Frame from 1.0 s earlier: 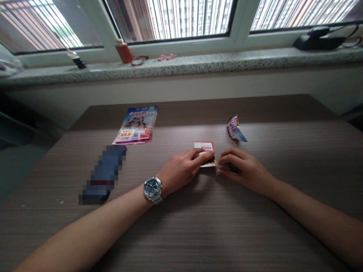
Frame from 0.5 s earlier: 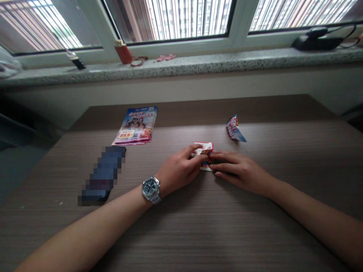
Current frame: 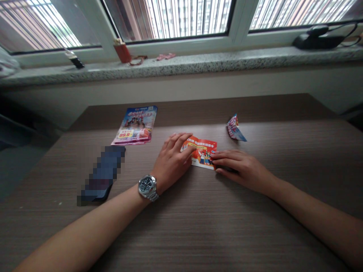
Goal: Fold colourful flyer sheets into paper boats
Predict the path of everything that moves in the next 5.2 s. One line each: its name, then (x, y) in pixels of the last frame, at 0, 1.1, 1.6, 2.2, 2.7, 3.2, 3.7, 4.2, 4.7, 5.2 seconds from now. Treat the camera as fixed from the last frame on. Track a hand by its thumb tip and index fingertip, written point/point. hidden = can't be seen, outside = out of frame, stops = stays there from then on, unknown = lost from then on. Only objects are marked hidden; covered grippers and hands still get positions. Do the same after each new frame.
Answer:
orange and white flyer sheet: (200, 153) (203, 153) (207, 157) stops
left hand: (190, 154)/(196, 150) (204, 172)/(207, 161) (207, 182)/(213, 169) (207, 187)/(216, 174) (207, 186)/(215, 172) (208, 185)/(215, 169) (207, 183)/(215, 169) stops
right hand: (220, 171)/(212, 166) (223, 166)/(215, 166) (224, 161)/(215, 157) (217, 158)/(214, 157) (216, 157)/(212, 157) (221, 171)/(208, 159) (222, 173)/(210, 162) stops

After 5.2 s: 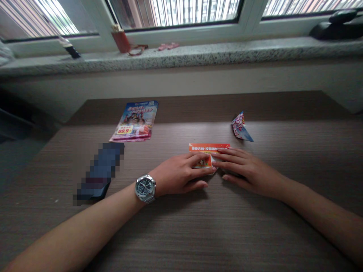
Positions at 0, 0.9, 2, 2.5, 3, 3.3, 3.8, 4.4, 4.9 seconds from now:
left hand: (207, 185)/(216, 171) (206, 187)/(215, 173) (203, 188)/(215, 175) (204, 190)/(215, 176) (206, 191)/(216, 176) stops

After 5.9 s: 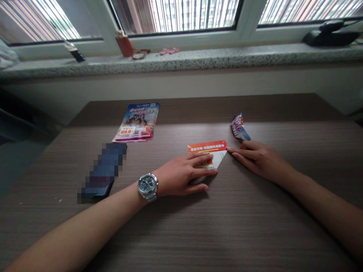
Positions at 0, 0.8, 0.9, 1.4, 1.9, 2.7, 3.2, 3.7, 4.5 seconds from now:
left hand: (208, 189)/(217, 172) (208, 189)/(218, 172) (208, 188)/(218, 172) (207, 188)/(217, 172) (209, 193)/(219, 172) (201, 177)/(214, 167) (202, 173)/(207, 170) (205, 161)/(210, 153) (203, 160)/(203, 157)
right hand: (237, 156)/(228, 151) (231, 182)/(217, 166) (232, 186)/(217, 169) (237, 160)/(223, 152) (237, 160)/(224, 148) (229, 177)/(215, 166) (228, 180)/(214, 169) (226, 183)/(212, 171) (225, 185)/(210, 172)

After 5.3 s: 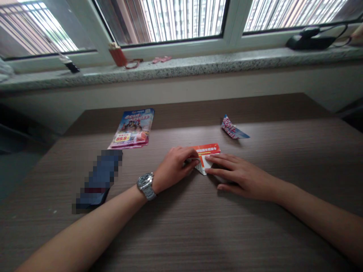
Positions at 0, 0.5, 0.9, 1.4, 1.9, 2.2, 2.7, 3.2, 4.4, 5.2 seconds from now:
left hand: (197, 163)/(197, 161) (198, 160)/(199, 160) (198, 160)/(200, 158) (199, 159)/(200, 153) (201, 181)/(207, 166) (201, 181)/(210, 166) (202, 181)/(210, 166) (203, 184)/(213, 169) (204, 186)/(213, 169) (201, 189)/(212, 170)
right hand: (220, 187)/(207, 173) (219, 186)/(205, 176) (219, 187)/(205, 175) (218, 187)/(204, 175) (222, 183)/(208, 170) (222, 180)/(209, 164) stops

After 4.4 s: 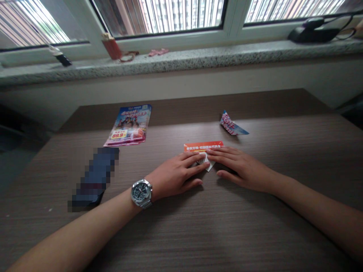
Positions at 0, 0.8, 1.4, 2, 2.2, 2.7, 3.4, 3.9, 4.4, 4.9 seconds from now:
left hand: (202, 183)/(211, 166) (199, 186)/(210, 166) (200, 184)/(209, 166) (200, 183)/(209, 162) (201, 184)/(208, 162) (199, 176)/(208, 162) (194, 168)/(203, 158) (190, 159)/(193, 152) (188, 156)/(191, 148) (199, 178)/(206, 163)
right hand: (219, 174)/(206, 159) (219, 174)/(207, 159) (218, 174)/(207, 161) (220, 170)/(208, 159) (220, 171)/(208, 159) (221, 174)/(207, 160) (223, 183)/(208, 169) (222, 183)/(208, 169) (222, 180)/(208, 169) (221, 177)/(206, 166)

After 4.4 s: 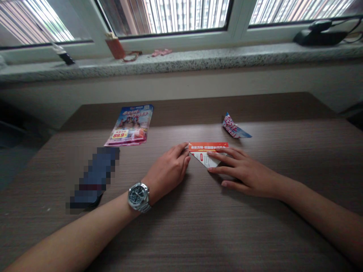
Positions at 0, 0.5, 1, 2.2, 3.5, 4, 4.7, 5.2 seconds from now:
left hand: (190, 159)/(192, 150) (200, 182)/(207, 166) (202, 185)/(211, 166) (202, 192)/(213, 172) (207, 181)/(217, 169) (197, 157)/(196, 142) (197, 157)/(200, 144) (199, 159)/(200, 154)
right hand: (224, 184)/(209, 171) (223, 181)/(207, 169) (223, 177)/(210, 162) (226, 171)/(215, 166) (216, 159)/(213, 144) (212, 155)/(210, 145) (211, 156)/(211, 149) (213, 167)/(206, 154)

